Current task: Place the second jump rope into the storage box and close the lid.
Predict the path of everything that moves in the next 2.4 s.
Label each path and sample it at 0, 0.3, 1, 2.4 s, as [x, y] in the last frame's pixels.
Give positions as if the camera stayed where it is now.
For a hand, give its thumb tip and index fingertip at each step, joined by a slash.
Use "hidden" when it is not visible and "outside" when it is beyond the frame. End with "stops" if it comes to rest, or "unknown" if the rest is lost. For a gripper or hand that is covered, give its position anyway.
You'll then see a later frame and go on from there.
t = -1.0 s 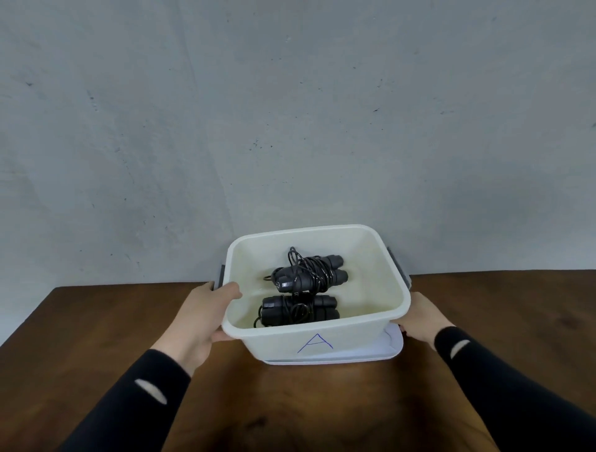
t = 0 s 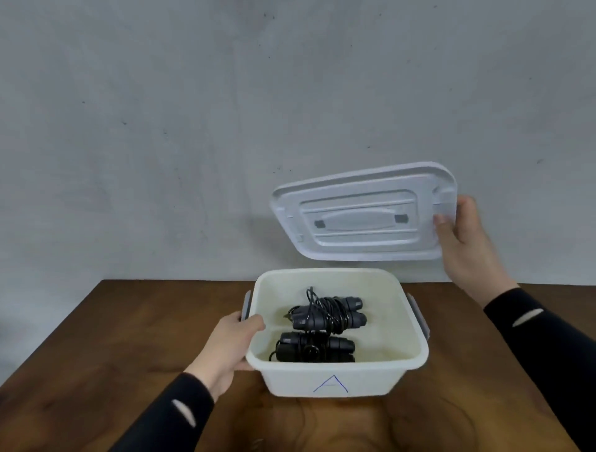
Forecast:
white storage box marked A: [336, 331] [341, 329] [341, 350] [341, 350]
pale plastic lid with gray handle: [363, 214] [341, 242] [338, 295] [335, 274]
left hand: [263, 326]/[266, 323] [269, 300]/[268, 311] [266, 304]/[281, 305] [283, 277]/[274, 262]
right hand: [442, 214]/[440, 210] [421, 246]/[414, 237] [407, 302]/[392, 294] [390, 275]/[388, 281]

